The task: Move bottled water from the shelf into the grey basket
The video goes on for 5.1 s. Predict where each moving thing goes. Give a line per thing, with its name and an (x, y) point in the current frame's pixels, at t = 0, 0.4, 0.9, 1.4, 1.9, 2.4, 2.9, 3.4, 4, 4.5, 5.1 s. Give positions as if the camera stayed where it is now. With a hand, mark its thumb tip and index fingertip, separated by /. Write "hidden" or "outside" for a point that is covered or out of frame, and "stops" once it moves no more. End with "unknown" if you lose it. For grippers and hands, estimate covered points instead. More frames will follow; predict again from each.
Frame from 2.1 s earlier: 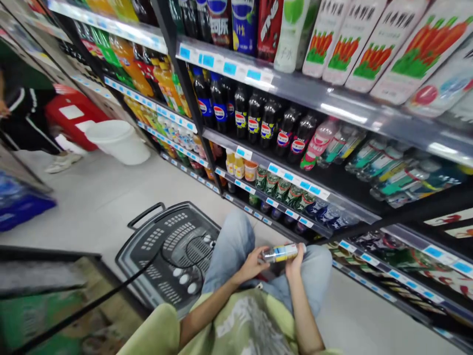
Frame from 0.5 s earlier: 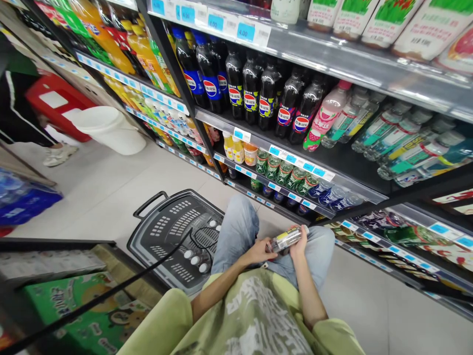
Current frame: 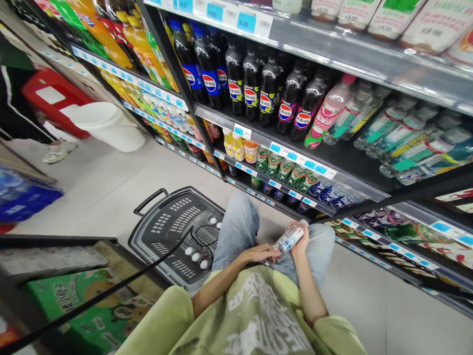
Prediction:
water bottle with yellow and blue label: (290, 238) (287, 238) (289, 237) (286, 238) (279, 248) (266, 239) (208, 204) (189, 211) (210, 221) (207, 220) (204, 220)
left hand: (282, 254)/(277, 262) (281, 263)/(277, 252) (283, 257)/(274, 265) (282, 262)/(273, 262) (280, 233)/(274, 228) unknown
right hand: (304, 223)/(296, 224) (300, 222)/(295, 224) (302, 222)/(293, 223) (295, 222)/(293, 223) (275, 236)/(275, 231) (265, 261)/(266, 249) (263, 256)/(265, 251) (262, 255)/(265, 253) (266, 254)/(269, 256) (265, 251)/(268, 254) (260, 243)/(261, 243)

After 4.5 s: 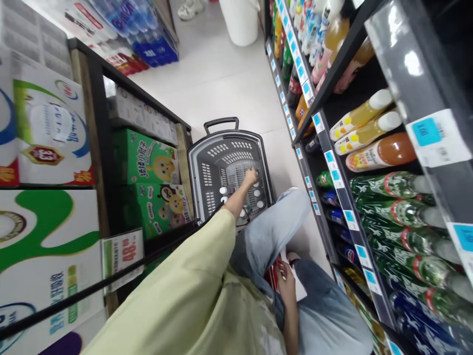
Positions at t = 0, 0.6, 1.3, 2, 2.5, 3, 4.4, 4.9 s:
water bottle with teal label: hidden hidden hidden hidden hidden outside outside (277, 344)
right hand: (277, 266)/(277, 263) (281, 260)/(281, 257) outside/(403, 327) unknown

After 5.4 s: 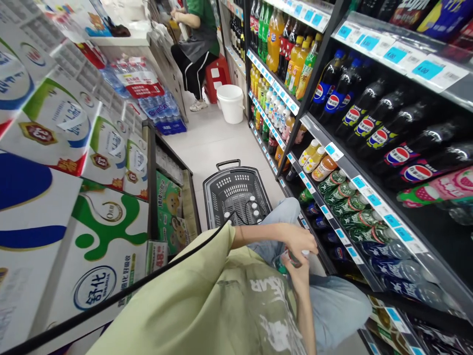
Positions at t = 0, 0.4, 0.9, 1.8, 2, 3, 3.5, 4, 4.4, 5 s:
water bottle with teal label: (291, 260) (288, 210) (243, 191) (242, 223) hidden hidden (238, 221) hidden hidden hidden
left hand: (311, 275)/(305, 256) (291, 214)/(289, 208) (244, 187)/(242, 185) (244, 224)/(244, 220) unknown

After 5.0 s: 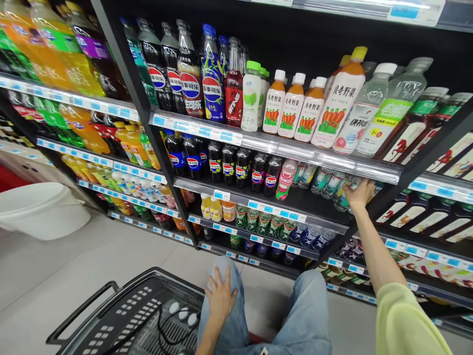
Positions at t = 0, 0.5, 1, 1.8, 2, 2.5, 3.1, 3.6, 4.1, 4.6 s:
water bottle with teal label: (349, 193) (331, 210) (302, 264) (286, 314) (286, 313) (285, 314) (289, 312) (289, 311) (285, 313) (283, 311)
left hand: (230, 287)/(227, 268) (227, 286)/(226, 269) (264, 306)/(262, 289) outside/(278, 328) outside/(279, 328) outside/(277, 323) (284, 353)/(283, 336) (284, 351)/(284, 338) (283, 352)/(277, 330) (278, 345)/(276, 323)
right hand: (344, 187)/(361, 177) (324, 206)/(326, 202) (297, 263)/(303, 256) (286, 288)/(288, 292) (286, 288)/(288, 292) (287, 287)/(288, 291) (295, 287)/(293, 291) (295, 288)/(293, 292) (289, 289)/(290, 292) (288, 286)/(289, 290)

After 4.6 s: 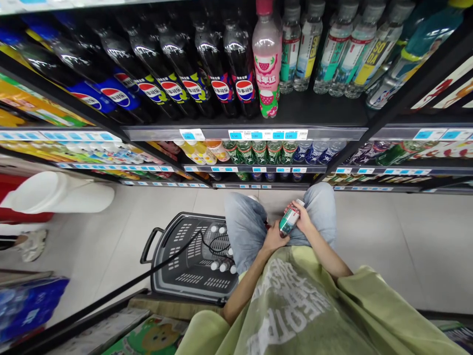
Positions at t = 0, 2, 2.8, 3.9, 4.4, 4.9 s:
water bottle with teal label: (290, 218) (269, 232) (181, 243) (224, 253) (227, 251) (223, 254)
left hand: (288, 237)/(285, 225) (275, 221)/(264, 220) (182, 233)/(181, 232) (227, 247)/(225, 249) (227, 246)/(227, 248) (226, 242)/(223, 245)
right hand: (291, 202)/(293, 204) (277, 236)/(275, 227) (275, 242)/(273, 233) (280, 232)/(282, 229) stops

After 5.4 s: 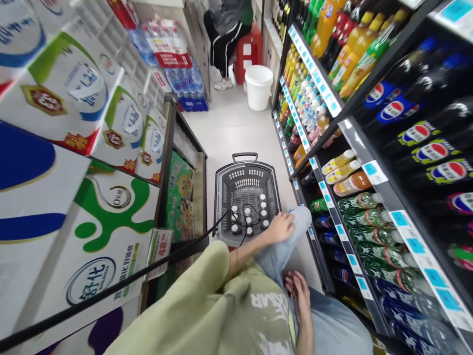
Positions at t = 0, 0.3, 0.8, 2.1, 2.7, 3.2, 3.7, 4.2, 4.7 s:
water bottle with teal label: hidden hidden outside outside outside outside (323, 283) (320, 290) (320, 290)
left hand: (293, 225)/(294, 215) (296, 233)/(299, 214) (298, 224)/(300, 208) (294, 218)/(297, 205) (296, 220)/(298, 205) (298, 258)/(306, 246) (305, 287)/(307, 264) (309, 295)/(302, 279) (310, 296)/(301, 284)
right hand: (296, 277)/(294, 273) (311, 279)/(309, 272) (362, 317)/(358, 307) outside outside outside (359, 294)/(354, 302) (360, 302)/(347, 304) (359, 298)/(348, 304)

